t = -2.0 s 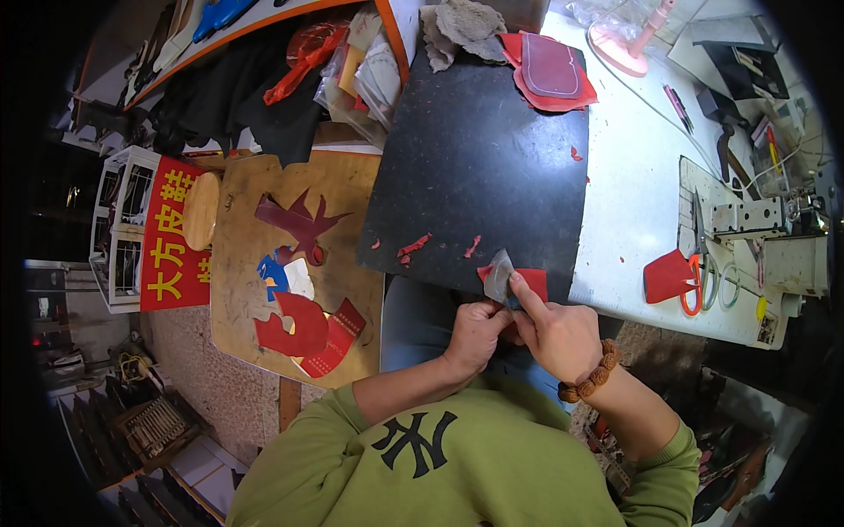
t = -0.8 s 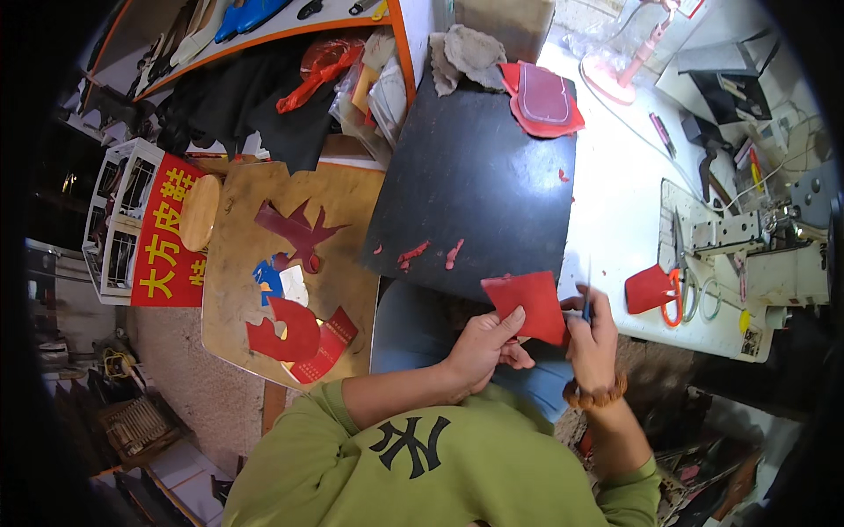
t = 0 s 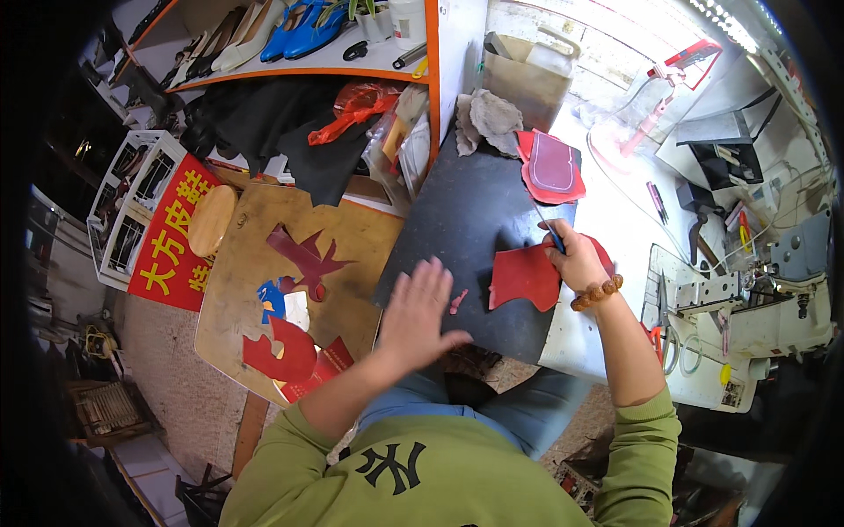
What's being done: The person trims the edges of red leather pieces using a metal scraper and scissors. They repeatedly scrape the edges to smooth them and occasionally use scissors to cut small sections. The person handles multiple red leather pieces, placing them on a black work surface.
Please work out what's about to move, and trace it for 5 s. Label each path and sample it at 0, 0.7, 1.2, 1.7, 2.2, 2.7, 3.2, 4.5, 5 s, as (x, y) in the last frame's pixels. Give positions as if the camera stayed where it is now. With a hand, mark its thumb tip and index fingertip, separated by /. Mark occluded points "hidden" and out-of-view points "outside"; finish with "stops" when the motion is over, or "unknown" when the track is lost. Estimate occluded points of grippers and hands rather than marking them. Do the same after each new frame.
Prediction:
blue-handled metal scraper: (551, 232) (538, 242) (547, 246) (489, 352) (487, 360) (485, 352) (480, 334) (487, 353) (482, 338)
large U-shaped red leather piece: (541, 274) (541, 284) (536, 294) (543, 296) stops
left hand: (474, 338)/(455, 275) (469, 383)/(467, 361) (480, 344)/(484, 356) (482, 352)/(491, 357) (481, 367)/(493, 355) (485, 359)/(492, 358) (485, 353)/(492, 365) (485, 361)/(493, 355) (484, 351)/(493, 359)
right hand: (547, 253)/(546, 230) (537, 263)/(536, 239) (544, 272)/(544, 253) (502, 385)/(503, 351) (502, 393)/(499, 360) (502, 382)/(498, 350) (499, 366)/(495, 333) (504, 383)/(501, 352) (501, 368)/(497, 338)

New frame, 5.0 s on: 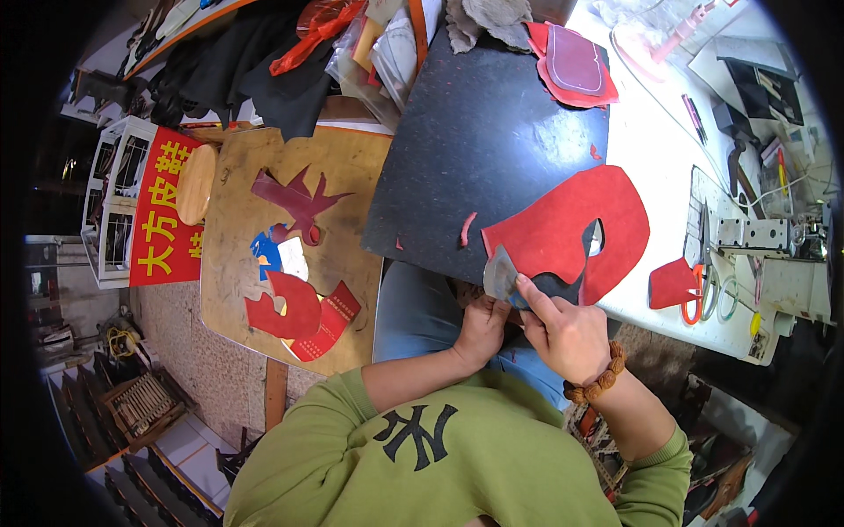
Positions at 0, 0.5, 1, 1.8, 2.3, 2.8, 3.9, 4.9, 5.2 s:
blue-handled metal scraper: (504, 279) (498, 266) (495, 233) (532, 287) (525, 257) (533, 285) (536, 256) (541, 229) (548, 247)
large U-shaped red leather piece: (574, 227) (572, 226) (577, 217) (574, 219) (579, 221) (577, 227) (581, 232) (595, 228) (591, 227)
right hand: (528, 316)/(523, 280) (524, 299)/(517, 263) (522, 276)/(518, 238) (565, 326)/(542, 295) (555, 298)/(534, 263) (553, 321)/(536, 286) (549, 300)/(535, 265) (544, 268)/(540, 226) (557, 280)/(545, 263)

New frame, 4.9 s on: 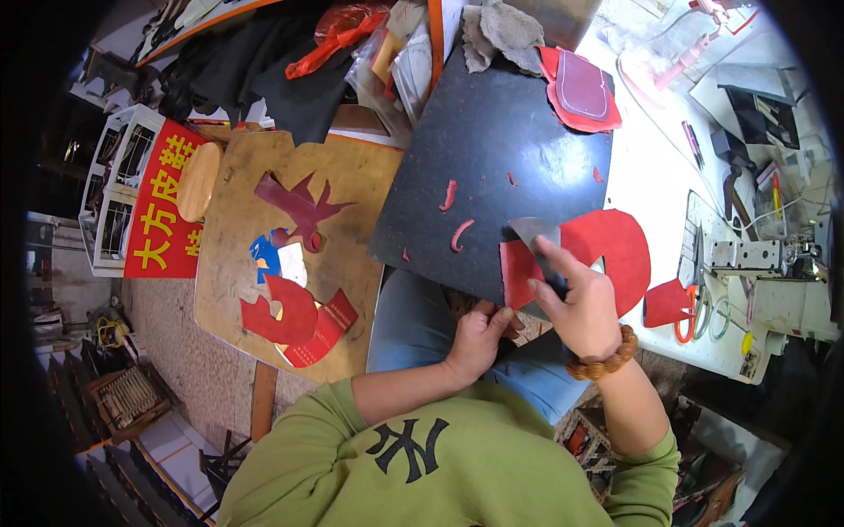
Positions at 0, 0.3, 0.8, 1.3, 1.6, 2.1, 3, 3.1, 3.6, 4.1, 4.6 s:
blue-handled metal scraper: (543, 246) (550, 264) (511, 309) (508, 293) (508, 282) (505, 314) (513, 230) (526, 215) (570, 188) (578, 282) (520, 305)
large U-shaped red leather piece: (593, 248) (590, 247) (581, 256) (579, 256) (581, 255) (573, 242) (591, 230) (595, 229) (558, 258) (525, 290) (542, 293)
left hand: (508, 305)/(512, 316) (509, 306)/(512, 313) (506, 310)/(509, 309) (507, 309)/(511, 311) (509, 308)/(511, 313) (506, 309)/(509, 311) (506, 306)/(511, 318) (505, 308)/(509, 319) (512, 321)/(520, 263) (499, 314)/(499, 322) (517, 313)/(522, 322)
right hand: (545, 284)/(543, 243) (557, 296)/(546, 279) (526, 344)/(528, 307) (526, 329)/(526, 290) (523, 315)/(525, 279) (521, 341)/(520, 301) (523, 264)/(530, 220) (535, 257)/(543, 211) (572, 228)/(581, 183) (565, 314)/(582, 275) (529, 345)/(539, 303)

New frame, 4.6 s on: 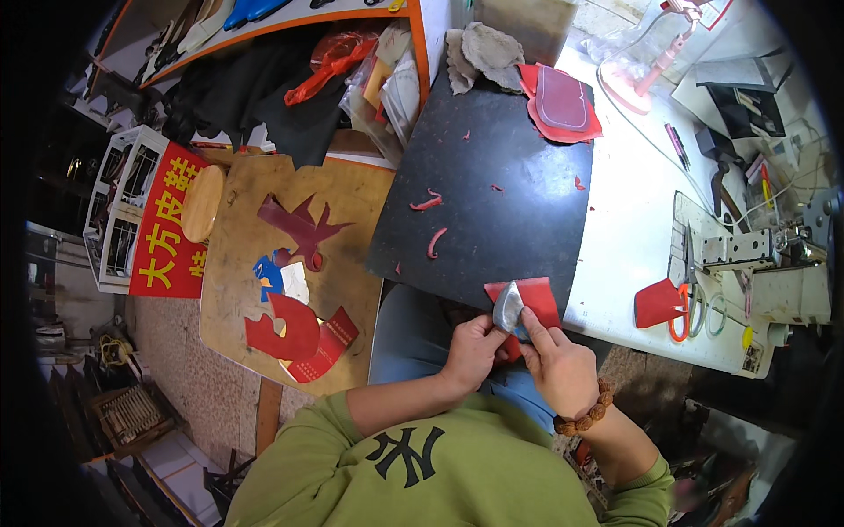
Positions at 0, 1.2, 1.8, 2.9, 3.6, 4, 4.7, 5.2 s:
blue-handled metal scraper: (510, 311) (506, 301) (503, 294) (495, 301) (608, 329) (635, 237) stops
large U-shaped red leather piece: (533, 300) (532, 300) (532, 296) (533, 300) (556, 326) (627, 181) (521, 197) (541, 261)
orange-handled scissors: (684, 290) (684, 290) (684, 290) (684, 290) (684, 290) (684, 290) (676, 281) (645, 331)
left hand: (509, 320)/(514, 329) (509, 324)/(512, 333) (508, 320)/(514, 328) (506, 324)/(513, 332) (538, 319)/(539, 326) (570, 164)/(599, 136) (524, 277)/(543, 269) (545, 216)/(547, 220)
right hand: (521, 349)/(528, 309) (521, 338)/(522, 303) (517, 332)/(518, 294) (511, 337)/(511, 299) (586, 353)/(602, 316) (620, 269)/(639, 241) (680, 317)/(693, 288) (634, 336)/(654, 306)

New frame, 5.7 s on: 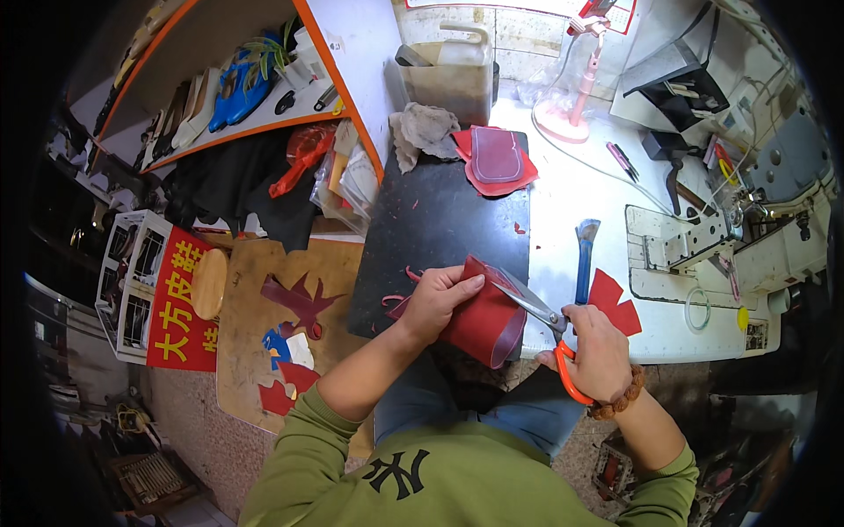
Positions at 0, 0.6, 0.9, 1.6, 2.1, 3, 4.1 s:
large U-shaped red leather piece: (483, 320) (481, 320) (481, 321) (487, 327) (487, 327) (489, 329) (219, 252)
orange-handled scissors: (551, 324) (551, 326) (552, 327) (548, 322) (549, 321) (543, 317) (647, 254)
left hand: (478, 277)/(494, 279) (470, 276)/(491, 279) (469, 276)/(491, 279) (482, 281)/(503, 284) (484, 280)/(504, 285) (484, 279)/(509, 283) (119, 187)/(152, 140)
right hand: (542, 357)/(568, 314) (540, 361)/(566, 320) (541, 363)/(567, 325) (535, 361)/(563, 318) (537, 356)/(562, 317) (531, 350)/(554, 310) (630, 287)/(645, 258)

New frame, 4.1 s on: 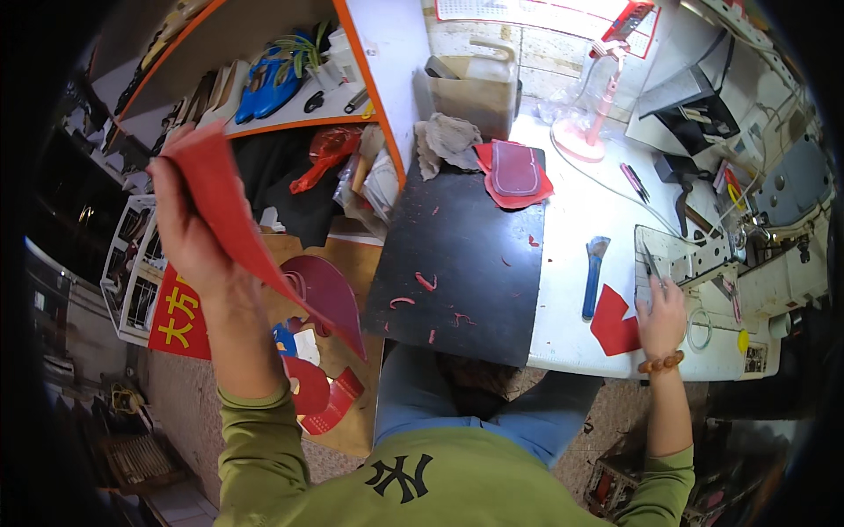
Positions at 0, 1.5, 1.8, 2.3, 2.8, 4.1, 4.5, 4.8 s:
blue-handled metal scraper: (593, 275) (593, 275) (593, 275) (596, 260) (561, 281) (464, 350) (453, 337) (463, 344)
large U-shaped red leather piece: (251, 237) (481, 349) (493, 354) (477, 372) (487, 363) (497, 351) stops
orange-handled scissors: (653, 273) (656, 305) stops
left hand: (155, 163)/(193, 121) (480, 379)/(490, 367) (481, 376)/(485, 364) (459, 357)/(473, 365) (468, 353)/(485, 364) (475, 367)/(481, 362) (476, 368)/(481, 372) (476, 365)/(482, 364)
right hand: (635, 304)/(651, 277) (480, 365)/(485, 322) (486, 352)/(484, 343) (589, 286)/(604, 255) (563, 312)/(564, 288) (484, 380)/(478, 346) (475, 369)/(468, 337) (482, 374)/(475, 340)

